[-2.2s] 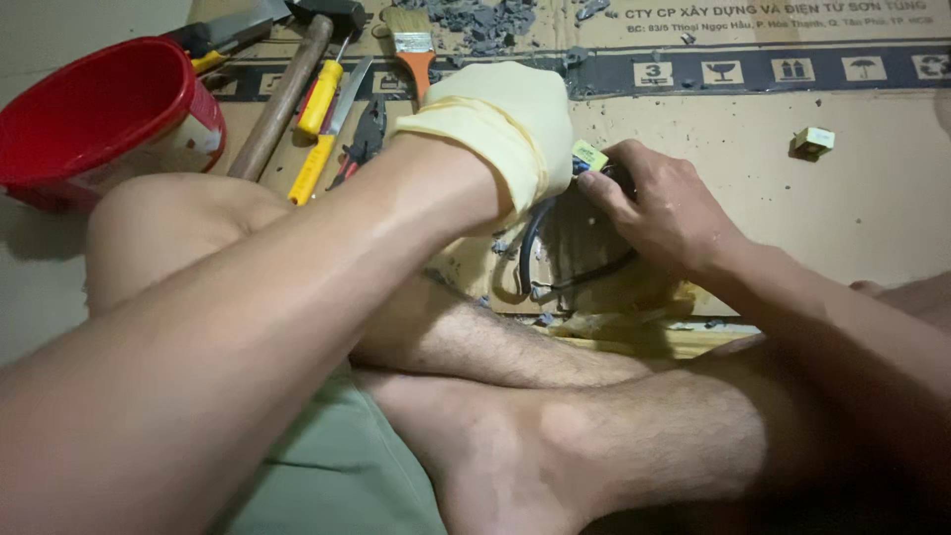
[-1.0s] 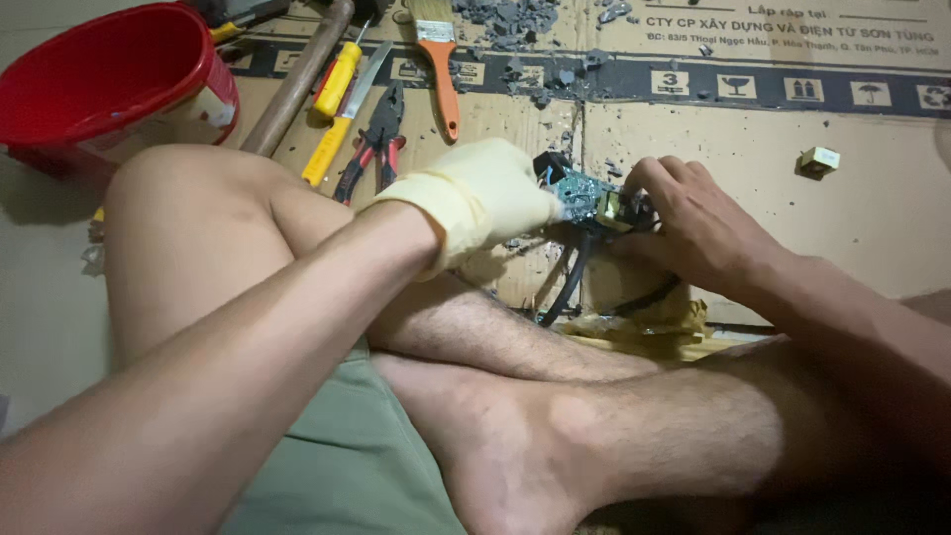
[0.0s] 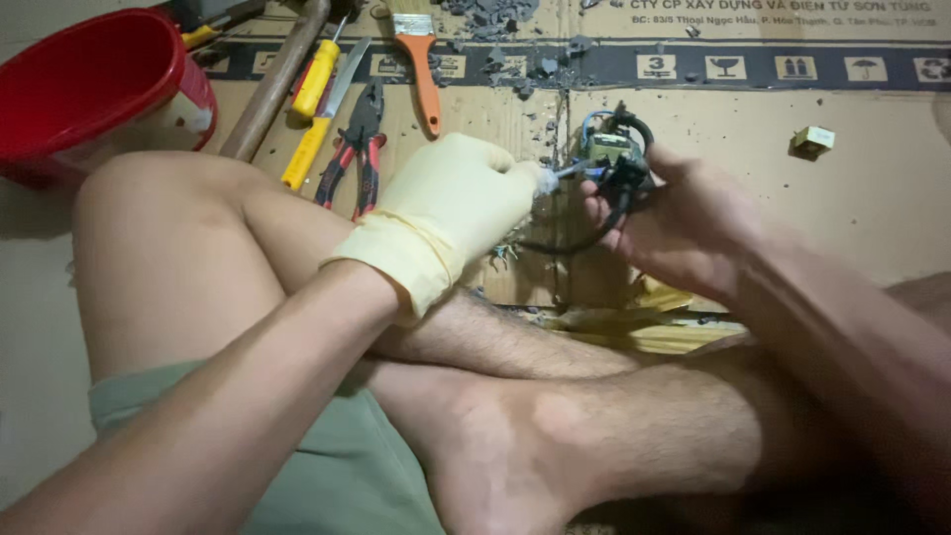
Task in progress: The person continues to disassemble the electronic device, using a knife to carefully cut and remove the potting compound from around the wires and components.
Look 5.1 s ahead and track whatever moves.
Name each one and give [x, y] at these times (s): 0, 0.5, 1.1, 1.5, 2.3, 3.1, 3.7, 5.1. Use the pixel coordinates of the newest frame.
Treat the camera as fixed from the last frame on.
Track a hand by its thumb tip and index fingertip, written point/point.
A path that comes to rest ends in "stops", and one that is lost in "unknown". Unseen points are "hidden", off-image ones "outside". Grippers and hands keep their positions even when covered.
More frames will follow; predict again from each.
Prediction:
green circuit board with black cables: [611, 153] [609, 167] [632, 158] [635, 181] [671, 162] [675, 167] [660, 172] [664, 179]
small screwdriver with clear handle: [554, 177] [574, 172] hidden hidden hidden [619, 189] [609, 213] [623, 233]
left hand: [533, 175]/[501, 229] [554, 162]/[540, 204] [577, 157]/[572, 170] [563, 180]/[550, 191] [631, 257]/[621, 230] [598, 217]/[597, 230] [597, 195]/[562, 237] [592, 240]/[590, 276]
right hand: [654, 157]/[594, 174] [628, 173]/[578, 186] [649, 122]/[608, 138] [659, 68]/[585, 115] [716, 74]/[652, 121] [746, 90]/[652, 129] [713, 65]/[623, 122] [701, 69]/[608, 133]

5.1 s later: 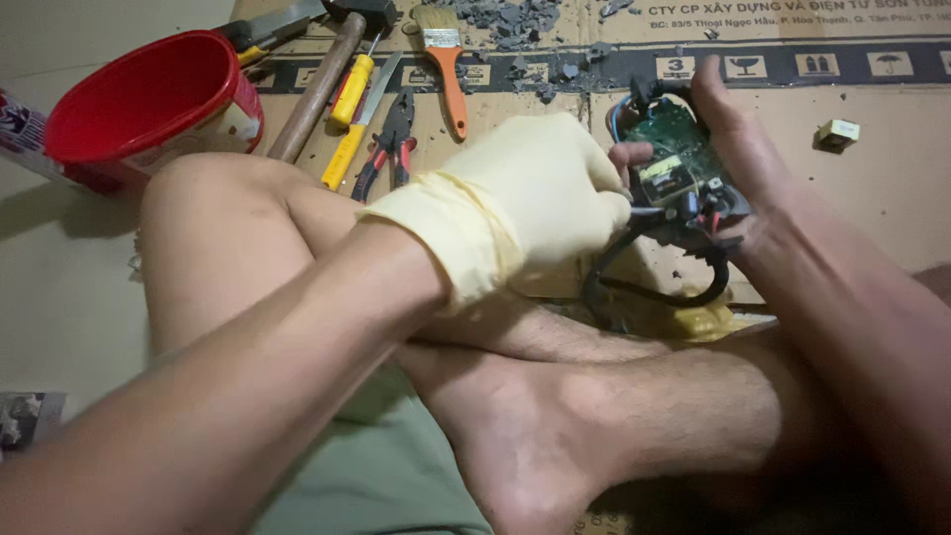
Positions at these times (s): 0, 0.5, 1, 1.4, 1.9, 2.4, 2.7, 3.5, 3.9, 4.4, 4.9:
green circuit board with black cables: [678, 166] [693, 164] [698, 178] [718, 162] [720, 164] [741, 151] [744, 149] [744, 139] [731, 139] [721, 140] [740, 155]
small screwdriver with clear handle: [636, 211] hidden hidden hidden [679, 177] hidden hidden hidden [661, 176] [671, 197] hidden
left hand: [607, 218]/[606, 254] [642, 237]/[638, 242] [644, 248]/[630, 247] [667, 229]/[658, 238] [638, 220]/[641, 222] [693, 233]/[684, 240] [673, 220]/[664, 205] [656, 225]/[672, 231] [649, 193]/[646, 207] [652, 220]/[637, 210] [700, 212]/[683, 175]
right hand: [708, 59]/[622, 126] [744, 95]/[660, 130] [725, 94]/[670, 146] [728, 100]/[719, 118] [735, 119]/[692, 111] [751, 74]/[713, 90] [752, 88]/[716, 93] [751, 77]/[702, 77] [742, 68]/[682, 93] [741, 52]/[708, 88] [739, 73]/[676, 92]

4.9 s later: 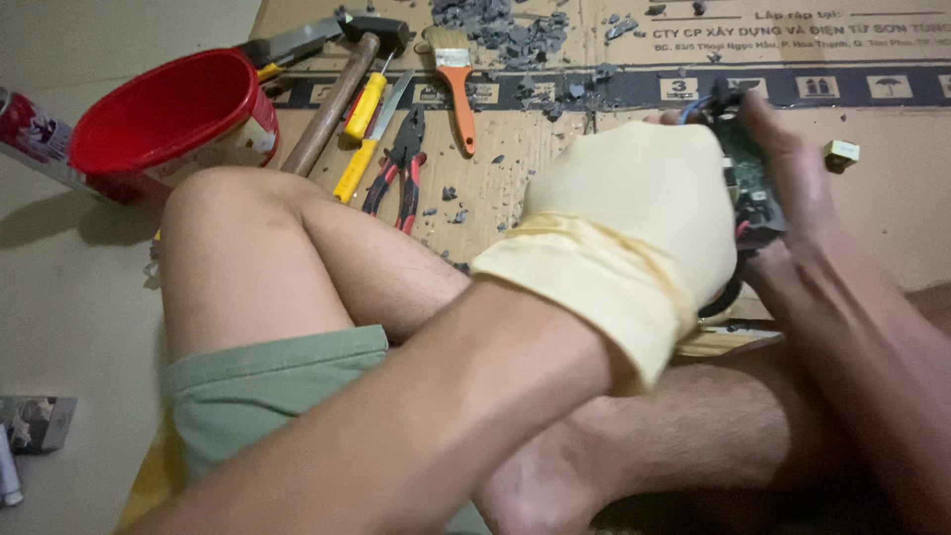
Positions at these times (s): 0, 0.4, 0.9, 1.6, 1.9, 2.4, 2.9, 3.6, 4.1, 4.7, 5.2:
green circuit board with black cables: [744, 175] [730, 170] [745, 171] [745, 170] [728, 177] [745, 168] [739, 159] [742, 171] [770, 186] [779, 160] [771, 165]
small screwdriver with clear handle: hidden hidden hidden [697, 204] [691, 201] [682, 194] [671, 186] hidden hidden hidden [729, 149]
left hand: [705, 231]/[689, 194] [674, 235]/[662, 192] [693, 224]/[690, 224] [680, 256]/[671, 236] [652, 217]/[676, 148] [679, 222]/[673, 245] [641, 215]/[656, 222] [691, 256]/[685, 261] [711, 203]/[706, 213] [725, 233]/[738, 241] [714, 172]/[697, 186]
right hand: [743, 97]/[682, 114] [755, 89]/[708, 118] [735, 90]/[703, 114] [797, 97]/[735, 122] [749, 74]/[701, 113] [812, 88]/[714, 135] [784, 72]/[703, 95] [760, 101]/[721, 120] [765, 98]/[699, 104] [784, 110]/[757, 103] [774, 139]/[689, 124]

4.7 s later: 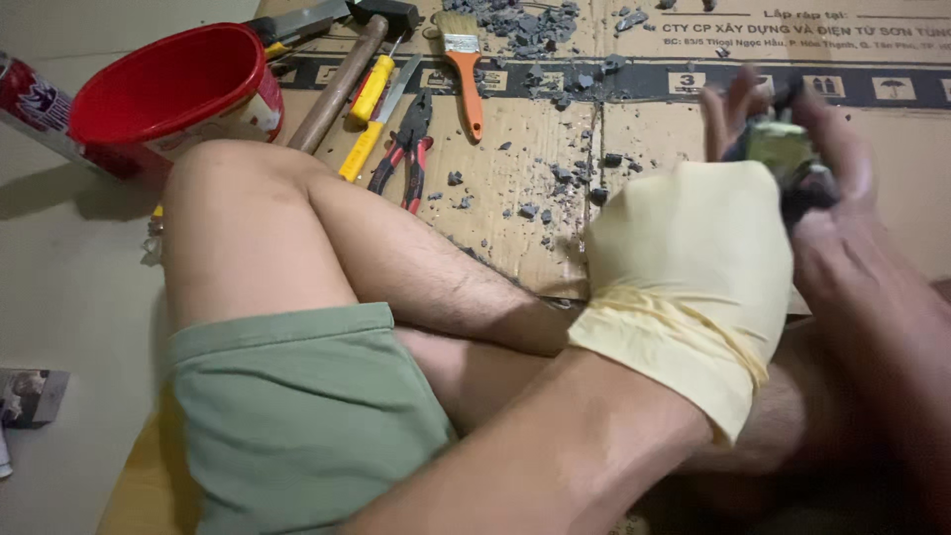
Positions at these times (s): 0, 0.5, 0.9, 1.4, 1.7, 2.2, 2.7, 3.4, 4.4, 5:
green circuit board with black cables: [780, 155] [772, 159] [771, 142] [764, 142] [707, 171] [676, 170] [660, 174] [651, 161] [616, 190] [635, 198]
small screwdriver with clear handle: hidden [737, 135] [734, 144] [710, 183] [644, 210] [592, 188] [622, 190] [615, 208] hidden hidden
left hand: [727, 223]/[739, 232] [723, 157]/[704, 173] [616, 151]/[631, 94] [644, 261]/[660, 153] [641, 190]/[595, 229] [590, 198]/[569, 224] [612, 210]/[629, 187] [606, 217]/[611, 225] [568, 193]/[579, 203] [575, 247]/[587, 250]
right hand: [787, 105]/[762, 97] [776, 134]/[693, 117] [759, 115]/[689, 75] [778, 50]/[731, 66] [707, 108]/[697, 125] [718, 124]/[711, 135] [702, 126]/[692, 141] [746, 88]/[661, 147] [633, 169]/[628, 167] [715, 142]/[668, 161]

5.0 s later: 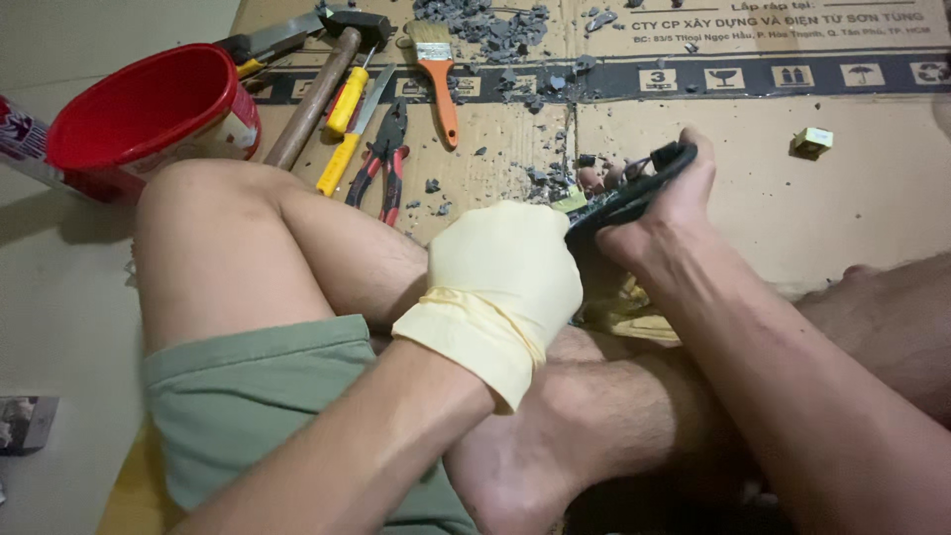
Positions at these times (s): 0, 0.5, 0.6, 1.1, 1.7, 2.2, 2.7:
green circuit board with black cables: [612, 198] [607, 201] [606, 211] [597, 194] [580, 201] [630, 211] [616, 209]
left hand: [549, 250]/[563, 252] [530, 253]/[544, 251] [528, 249]/[544, 246] [542, 164]/[543, 176] [531, 149]/[529, 154] [609, 154]/[602, 144] [597, 185]/[595, 184]
right hand: [686, 139]/[643, 159] [619, 156]/[622, 183] [630, 191]/[630, 181] [623, 221]/[619, 192] [622, 203]/[606, 194] [635, 210]/[623, 210] [601, 219]/[607, 204]

